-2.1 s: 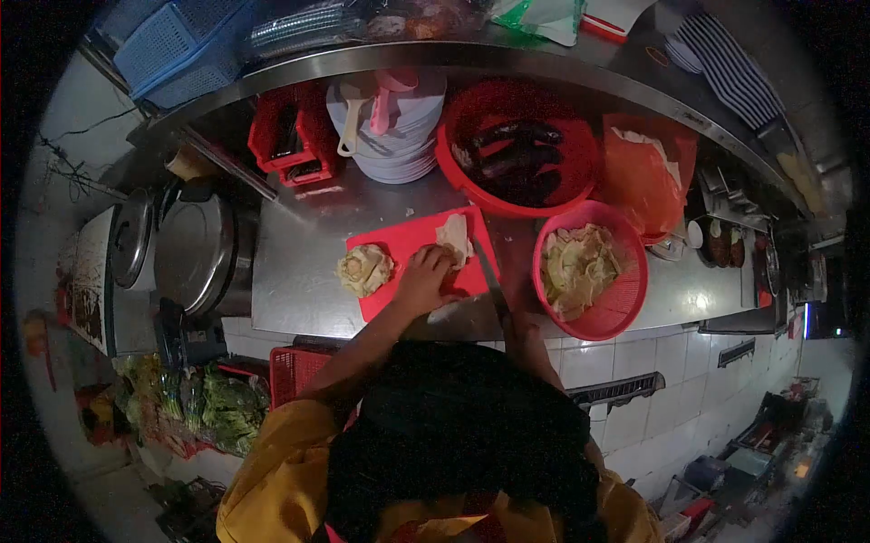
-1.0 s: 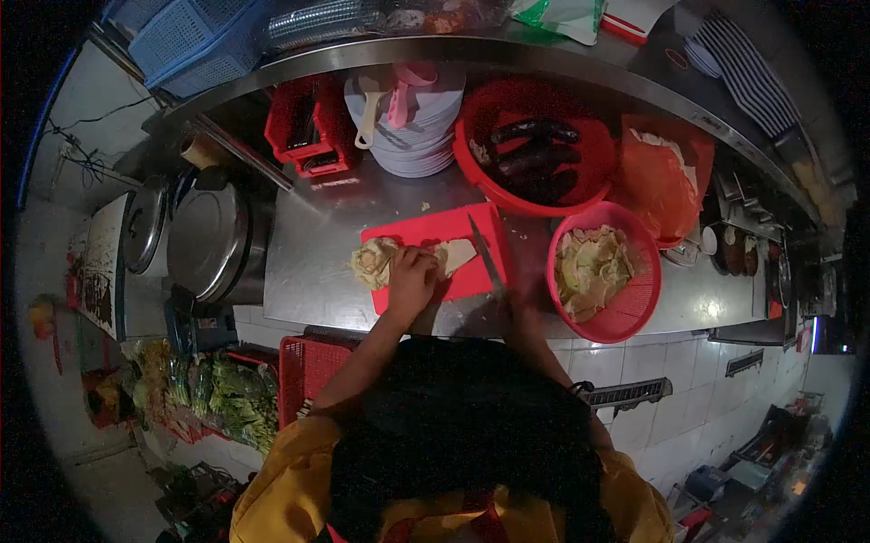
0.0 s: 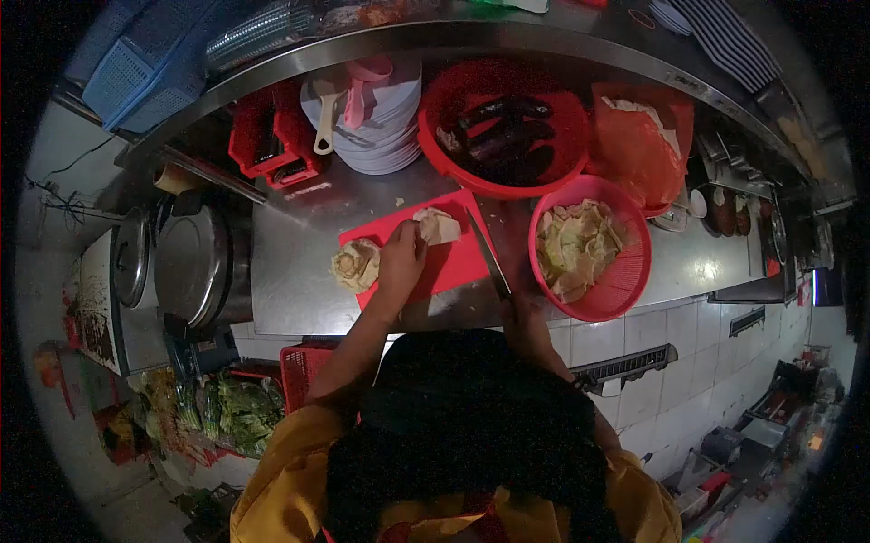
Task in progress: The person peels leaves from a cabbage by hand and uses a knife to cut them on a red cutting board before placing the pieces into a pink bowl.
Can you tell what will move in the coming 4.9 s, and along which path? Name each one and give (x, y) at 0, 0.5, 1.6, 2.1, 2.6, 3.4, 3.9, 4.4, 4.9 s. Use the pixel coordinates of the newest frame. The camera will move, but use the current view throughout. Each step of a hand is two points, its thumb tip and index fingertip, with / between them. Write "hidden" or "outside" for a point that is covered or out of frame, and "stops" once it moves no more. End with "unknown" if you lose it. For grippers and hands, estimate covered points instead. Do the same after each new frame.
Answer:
green-handled kitchen knife: (489, 258) (447, 286) (448, 271) (475, 268) (466, 262) (450, 246) (433, 234) (435, 195) (448, 207)
pale cabbage leaf piece: (439, 228) (428, 270) (431, 264) (431, 264) (431, 264) (431, 264) (431, 264) (431, 264) (435, 253)
small cabbage leaf piece: hidden (431, 224) (431, 224) (445, 218) (458, 245) (449, 251) (391, 249) (384, 256) (409, 273)
left hand: (423, 238)/(417, 227) (415, 278)/(402, 277) (402, 272)/(392, 259) (430, 220)/(428, 209) (446, 247)/(439, 242) (442, 247)/(439, 241) (380, 242)/(381, 240) (378, 253)/(369, 245) (404, 270)/(400, 263)
right hand: (506, 303)/(509, 296) (476, 321)/(476, 310) (476, 314)/(477, 303) (496, 312)/(501, 306) (482, 307)/(487, 296) (471, 287)/(473, 271) (458, 266)/(459, 250) (450, 227)/(455, 206) (439, 255)/(435, 241)

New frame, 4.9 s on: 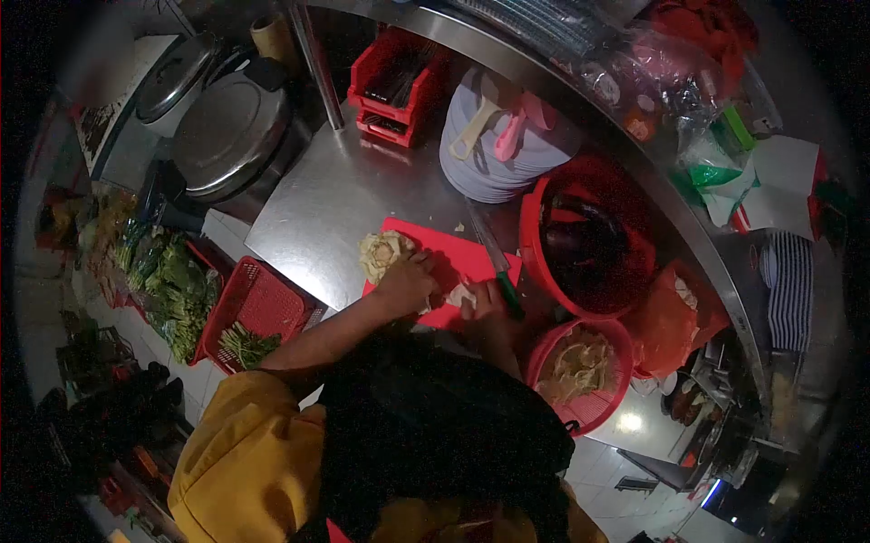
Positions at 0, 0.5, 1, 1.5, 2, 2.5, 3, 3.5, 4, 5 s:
pale cabbage head: (385, 255) (385, 255) (385, 255) (385, 255) (385, 255) (398, 256) (425, 250) (497, 275) (481, 283) (468, 275)
pale cabbage leaf piece: (461, 295) (456, 301) (469, 303) (694, 384) (686, 327) hidden hidden hidden hidden hidden
small cabbage leaf piece: (431, 299) (436, 284) (481, 301) (694, 383) (686, 325) hidden hidden hidden hidden hidden
left hand: (428, 293)/(428, 284) (428, 284)/(437, 272) (464, 294)/(479, 277) (475, 317)/(488, 297) (441, 297)/(452, 278) (397, 278)/(398, 234) (385, 213)/(445, 215) (483, 277)/(475, 245) (488, 292)/(477, 252) (470, 301)/(448, 203)
right hand: (466, 302)/(471, 287) (458, 302)/(463, 284) (479, 303)/(480, 287) (703, 382)/(707, 376) (680, 335)/(685, 330) (499, 318)/(499, 296) (454, 329)/(498, 260) (494, 299)/(521, 270) (490, 300)/(508, 275) (493, 309)/(501, 280)

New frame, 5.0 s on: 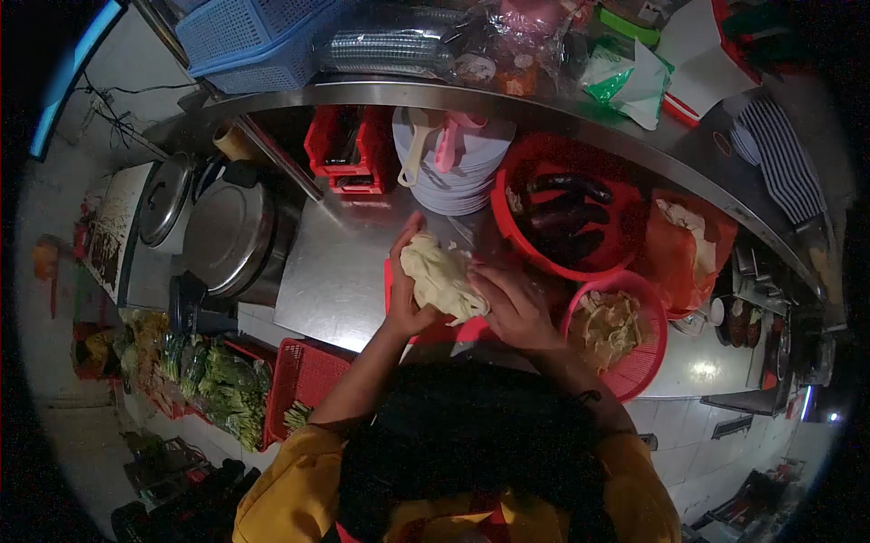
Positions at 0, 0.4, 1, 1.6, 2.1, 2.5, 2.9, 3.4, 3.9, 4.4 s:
green-handled kitchen knife: (463, 235) (463, 235) (463, 235) (463, 235) (463, 235) (463, 235) (495, 256) (476, 304) (489, 304) (479, 291)
pale cabbage head: (440, 277) (443, 294) (428, 265) (406, 295) stops
large pale cabbage leaf: hidden hidden (497, 275) (475, 293) (482, 302) (481, 302) (472, 322) (470, 318) (476, 314) (468, 318)
left hand: (452, 299)/(406, 225) (466, 326)/(416, 230) (452, 294)/(409, 223) (419, 308)/(390, 271) (466, 281)/(467, 268) (467, 290)/(466, 269) (464, 305)/(454, 285) stops
right hand: (481, 300)/(474, 272) (495, 293)/(486, 267) (512, 274)/(520, 246) (489, 287)/(491, 280) (504, 294)/(499, 284) (494, 293)/(489, 292) (512, 286)/(518, 264) (514, 355)/(515, 348) (505, 364)/(513, 354) (489, 339)/(493, 325)

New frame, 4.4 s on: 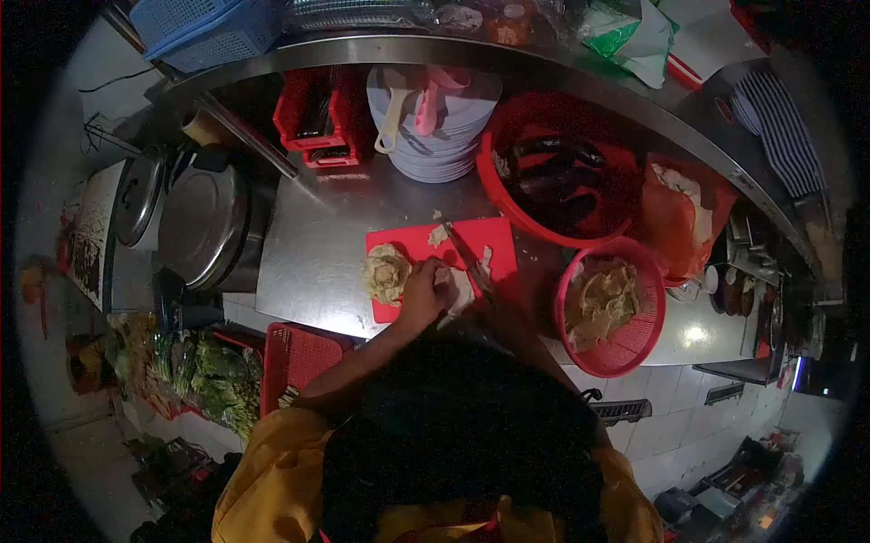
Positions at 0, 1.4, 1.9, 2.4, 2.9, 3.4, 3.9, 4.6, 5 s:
green-handled kitchen knife: (469, 262) (446, 281) (500, 252) stops
pale cabbage head: (387, 273) (387, 273) (387, 273) (387, 273) (387, 273) (387, 273) (387, 273) (414, 264) (469, 247)
large pale cabbage leaf: (458, 291) (454, 282) (468, 285) (499, 279) (710, 223) hidden hidden hidden hidden
left hand: (452, 283)/(443, 259) (437, 310)/(444, 299) (462, 294)/(473, 277) (487, 310)/(501, 276) (451, 248)/(454, 224) (441, 226)/(441, 217) (556, 302)/(572, 275) (382, 228)/(428, 230) (426, 227)/(455, 221)
right hand: (482, 312)/(485, 296) (477, 317)/(479, 306) (511, 311)/(518, 294) (499, 294)/(494, 279) (694, 213)/(718, 206) (473, 283)/(468, 269) (643, 295)/(651, 273) (466, 300)/(470, 246) (463, 290)/(487, 218)

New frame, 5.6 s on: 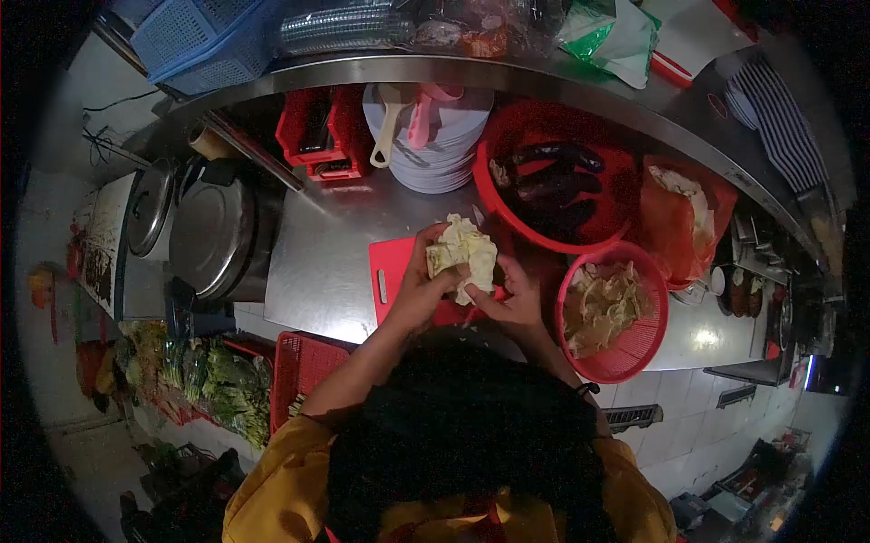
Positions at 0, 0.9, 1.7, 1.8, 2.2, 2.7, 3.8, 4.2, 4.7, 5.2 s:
green-handled kitchen knife: (500, 258) (500, 258) (500, 258) (500, 258) (511, 265) (492, 285) (491, 302) (487, 298) (469, 280) (457, 297)
pale cabbage head: (462, 257) (455, 254) (396, 266) (388, 268) stops
small pale cabbage leaf: hidden (481, 277) (468, 274) (470, 275) (474, 267) (473, 272) (473, 273) (475, 274) (478, 269) (481, 259)
left hand: (463, 262)/(447, 224) (461, 266)/(440, 227) (412, 269)/(394, 240) (438, 282)/(428, 254) (467, 295)/(474, 276) (463, 296)/(469, 274) (469, 298)/(471, 287) (468, 297)/(469, 287) (468, 298)/(469, 287) (430, 286)/(434, 279)
right hand: (471, 285)/(480, 253) (480, 278)/(487, 234) (478, 290)/(491, 259) (495, 290)/(507, 259) (520, 316)/(520, 300) (513, 338)/(515, 319) (520, 347)/(521, 342) (514, 346)/(512, 338) (489, 326)/(493, 317) (478, 291)/(486, 278)

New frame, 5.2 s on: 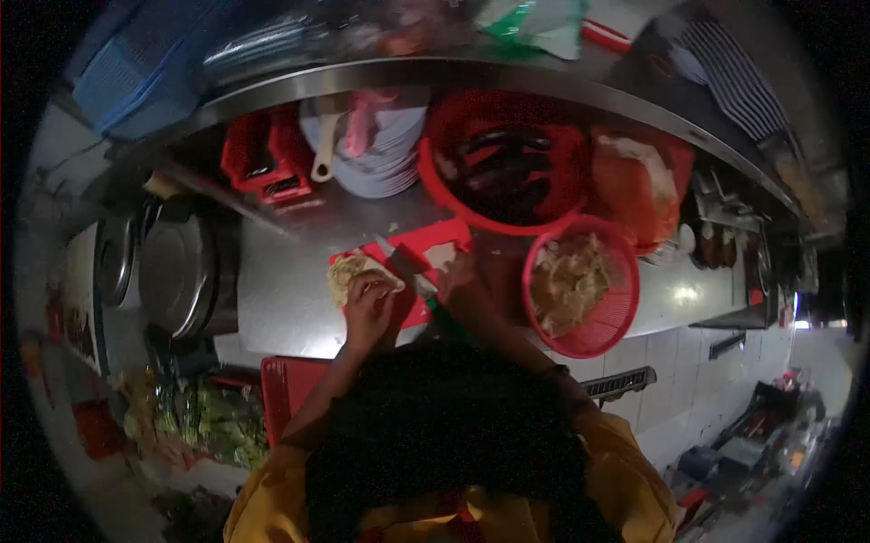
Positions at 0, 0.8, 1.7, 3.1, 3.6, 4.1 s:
pale cabbage head: (347, 277) (347, 277) (357, 276) (410, 254) stops
small pale cabbage leaf: (440, 255) (471, 271) hidden hidden hidden hidden
left hand: (392, 290)/(395, 283) (454, 305)/(454, 292) (370, 288)/(342, 257) (410, 261)/(381, 215) (416, 267)/(386, 229) (419, 270)/(390, 231)
right hand: (443, 287)/(449, 272) (487, 281)/(490, 258) (456, 275)/(450, 258) (434, 269)/(440, 236) (435, 273)/(442, 238) (444, 273)/(445, 235)

